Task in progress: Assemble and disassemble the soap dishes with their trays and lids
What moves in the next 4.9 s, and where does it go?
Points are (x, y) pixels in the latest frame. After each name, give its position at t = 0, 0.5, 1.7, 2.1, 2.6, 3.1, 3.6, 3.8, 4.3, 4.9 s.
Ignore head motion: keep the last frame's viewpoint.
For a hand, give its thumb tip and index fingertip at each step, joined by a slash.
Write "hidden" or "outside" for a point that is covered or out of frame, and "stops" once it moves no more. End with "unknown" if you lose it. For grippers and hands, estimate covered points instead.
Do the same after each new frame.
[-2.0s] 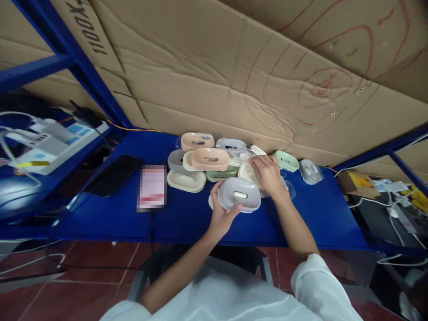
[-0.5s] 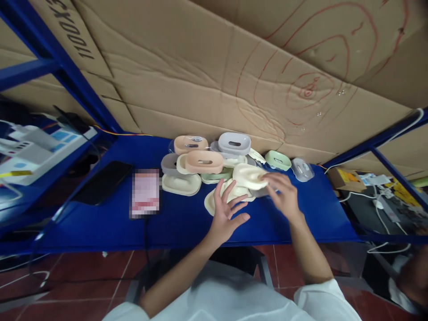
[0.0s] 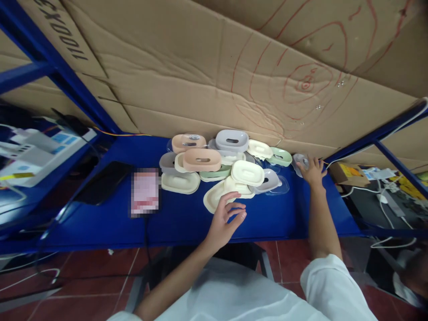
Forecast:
grey slotted soap tray: (302, 165) (272, 215) (249, 211) (247, 211) (279, 204) (279, 208) stops
cream soap dish base: hidden hidden hidden hidden (209, 225) (201, 231) (232, 231) (231, 228) hidden hidden
clear lid with sticker: (302, 162) (272, 213) (293, 177) stops
grey slotted soap tray: (268, 181) (268, 181) (268, 181) (268, 181) (268, 181) (268, 181) (267, 183) (254, 200) (231, 224) (239, 223)
left hand: (245, 213)/(238, 197) (272, 238)/(254, 194) (256, 232)/(239, 196) (254, 235)/(237, 198) (214, 240)/(195, 211) (201, 246)/(198, 224) (224, 246)/(231, 229) (224, 243)/(226, 219) (221, 242)/(226, 230) (229, 241)/(235, 228)
right hand: (298, 162)/(307, 157) (279, 230)/(282, 206) (252, 243)/(248, 219) (252, 239)/(247, 223) (289, 223)/(285, 210) (209, 253)/(203, 236) (266, 193)/(261, 187) (255, 213)/(250, 203) (231, 245)/(217, 237) (273, 193)/(271, 178)

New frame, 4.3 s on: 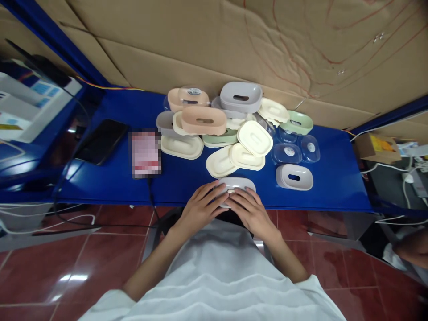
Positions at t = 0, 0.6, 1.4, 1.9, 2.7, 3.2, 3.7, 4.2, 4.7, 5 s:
cream soap dish base: (222, 161) (222, 161) (222, 161) (222, 161) (222, 161) (222, 161) (219, 175) (219, 183) (226, 185) (227, 183)
grey slotted soap tray: (294, 177) (294, 177) (294, 177) (294, 177) (289, 172) (285, 154) stops
grey slotted soap tray: (235, 191) (244, 191) (249, 188) (246, 190) (249, 193) (277, 198) (337, 164) (338, 159) stops
clear lid with sticker: (287, 153) (286, 152) (297, 154) (246, 188) (250, 190) (277, 195) (337, 162) (338, 157) stops
green slotted soap tray: (297, 122) (297, 122) (297, 122) (297, 122) (297, 122) (297, 122) (297, 122) (297, 122) (300, 135) (279, 152)
left hand: (224, 207)/(230, 196) (233, 206)/(239, 195) (236, 203)/(242, 184) (235, 205)/(239, 181) (236, 206)/(240, 187) (244, 200)/(248, 181) (215, 191)/(216, 186) (209, 198)/(211, 196) (213, 199)/(218, 197) (215, 198)/(221, 190)
right hand: (234, 210)/(220, 202) (283, 164)/(283, 147) (292, 170)/(299, 149) (250, 208)/(245, 191) (285, 185)/(286, 171) (277, 212)/(282, 192) (324, 169)/(343, 163) (300, 139)/(302, 128) (300, 150)/(305, 144) (273, 170)/(274, 162)

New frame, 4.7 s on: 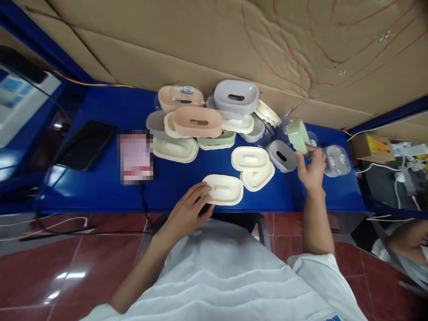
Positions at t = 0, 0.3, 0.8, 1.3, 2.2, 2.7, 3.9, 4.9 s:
cream soap dish base: (250, 159) (250, 159) (250, 159) (250, 159) (250, 159) (250, 159) (250, 159) (212, 191)
cream soap dish base: (257, 176) (257, 176) (257, 176) (257, 176) (257, 176) (257, 176) (257, 176) (236, 166)
green slotted soap tray: (298, 137) (276, 155) (217, 189) (216, 189) (217, 184) (218, 185) (236, 195) (316, 178)
clear lid with sticker: hidden hidden hidden hidden (219, 182) (219, 182) (237, 192) (317, 176)
left hand: (209, 204)/(214, 202) (211, 203)/(217, 196) (209, 204)/(216, 197) (211, 205)/(214, 197) (212, 200)/(207, 173) (213, 200)/(214, 179) (217, 212)/(213, 188) (198, 206)/(200, 205)
right hand: (297, 153)/(303, 145) (270, 174)/(271, 166) (226, 207)/(216, 199) (258, 146)/(258, 134) (240, 200)/(232, 191) (232, 199)/(228, 184) (244, 210)/(245, 196) (251, 178)/(247, 165)

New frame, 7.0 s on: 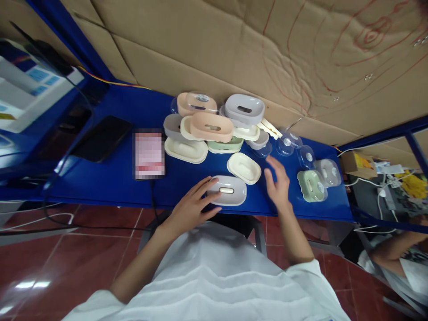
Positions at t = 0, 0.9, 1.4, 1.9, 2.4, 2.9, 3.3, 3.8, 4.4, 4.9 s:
cream soap dish base: (244, 168) (244, 168) (244, 168) (244, 168) (244, 168) (247, 172) (234, 187) (240, 195) hidden hidden
grey slotted soap tray: (226, 190) (235, 189) (234, 190) (317, 154) (320, 147) (325, 148) stops
clear lid with sticker: (306, 157) (306, 157) (306, 157) (306, 157) (306, 157) (302, 158) (297, 159) stops
clear lid with sticker: (263, 150) (234, 188) (233, 189) (316, 151) (320, 145) (326, 146) stops
grey slotted soap tray: (258, 139) (258, 139) (258, 139) (258, 139) (258, 139) (258, 139) (262, 148) (257, 167) (239, 182) (242, 182)
left hand: (218, 207)/(222, 196) (223, 204)/(224, 176) (222, 205)/(226, 182) (221, 201)/(226, 181) (222, 199)/(227, 188) (238, 186)/(244, 178) (224, 197)/(229, 193) (227, 201)/(237, 194) (225, 195)/(233, 189) (227, 195)/(234, 190)
right hand: (264, 173)/(264, 159) (246, 206)/(245, 193) (238, 208)/(235, 196) (306, 167)/(326, 152) (319, 154)/(328, 144) (287, 162)/(293, 153) (255, 169)/(257, 156) (257, 190)/(251, 181) (239, 205)/(234, 193) (247, 199)/(246, 185)

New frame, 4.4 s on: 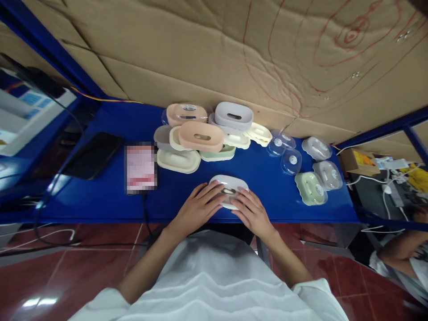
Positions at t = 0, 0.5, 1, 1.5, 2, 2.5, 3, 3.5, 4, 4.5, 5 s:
clear lid with sticker: (291, 161) (291, 161) (280, 180) (232, 192) (234, 189) (304, 150) (302, 154) stops
grey slotted soap tray: (229, 192) (232, 191) (225, 190) (232, 195) (233, 192) (303, 152) (302, 157) stops
clear lid with sticker: (276, 145) (276, 145) (276, 145) (276, 145) (276, 145) (276, 145) (274, 153) (253, 181) (273, 182) (269, 183) (273, 186)
clear lid with sticker: (287, 141) (287, 141) (287, 141) (287, 141) (287, 141) (287, 141) (277, 145) (251, 166) (245, 166) stops
peach slotted soap tray: (201, 136) (201, 136) (201, 136) (201, 136) (201, 136) (201, 136) (201, 136) (202, 136) (221, 192) (218, 192) (211, 192)
cream soap dish base: (174, 138) (174, 138) (174, 138) (174, 138) (174, 138) (174, 138) (174, 138) (174, 138) (174, 138) (174, 138) (192, 139)
left hand: (219, 204)/(227, 197) (221, 203)/(229, 198) (216, 205)/(221, 197) (222, 206)/(225, 180) (221, 204)/(224, 181) (220, 203)/(225, 191) (221, 202)/(226, 193) (204, 161)/(203, 142) (217, 206)/(225, 207) (211, 207)/(213, 203) (202, 210)/(208, 203)
right hand: (234, 213)/(228, 202) (242, 206)/(241, 191) (264, 181)/(279, 171) (237, 213)/(225, 201) (238, 207)/(232, 193) (298, 154)/(307, 146) (272, 156)/(275, 147) (270, 182)/(261, 173) (266, 183)/(271, 174) (266, 190)/(266, 179) (202, 151)/(199, 144)

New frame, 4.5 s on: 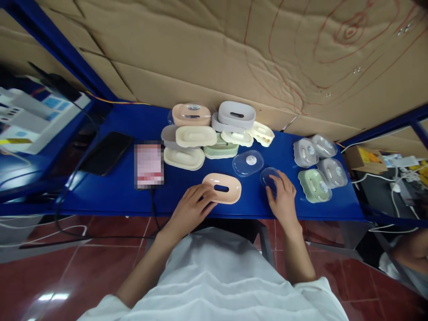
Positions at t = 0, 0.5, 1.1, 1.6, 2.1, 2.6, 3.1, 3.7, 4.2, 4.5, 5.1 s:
cream soap dish base: (262, 133) (262, 133) (262, 133) (262, 133) (262, 133) (262, 133) (262, 133) (262, 133) (263, 132) (261, 160) (234, 190)
clear lid with sticker: (272, 179) (275, 182) (275, 182) (275, 182) (274, 182) (232, 192) (237, 196) (269, 183) (294, 156) stops
clear lid with sticker: (248, 163) (248, 163) (248, 163) (248, 163) (248, 163) (248, 163) (248, 163) (248, 163) (229, 184) (218, 178) (236, 187)
peach slotted soap tray: (221, 188) (214, 189) (217, 178) (227, 186) (218, 188) (231, 194) (236, 197) (269, 184) (293, 158) stops
cream soap dish base: (196, 136) (196, 137) (230, 192) hidden hidden hidden hidden hidden hidden hidden hidden
left hand: (215, 202)/(217, 199) (207, 205)/(212, 198) (210, 197)/(215, 189) (223, 201)/(227, 197) (210, 205)/(216, 200) (227, 208)/(225, 180) (228, 209)/(232, 185) (237, 201)/(243, 180) (222, 199)/(224, 188) (209, 194)/(207, 184) (230, 205)/(232, 197)
right hand: (269, 187)/(268, 176) (206, 148)/(203, 142) (239, 206)/(234, 195) (238, 203)/(233, 192) (269, 191)/(280, 172) (234, 211)/(229, 195) (238, 214)/(235, 198) (266, 196)/(272, 181) (267, 141)/(263, 135) (261, 172)/(257, 166) (249, 204)/(238, 194)

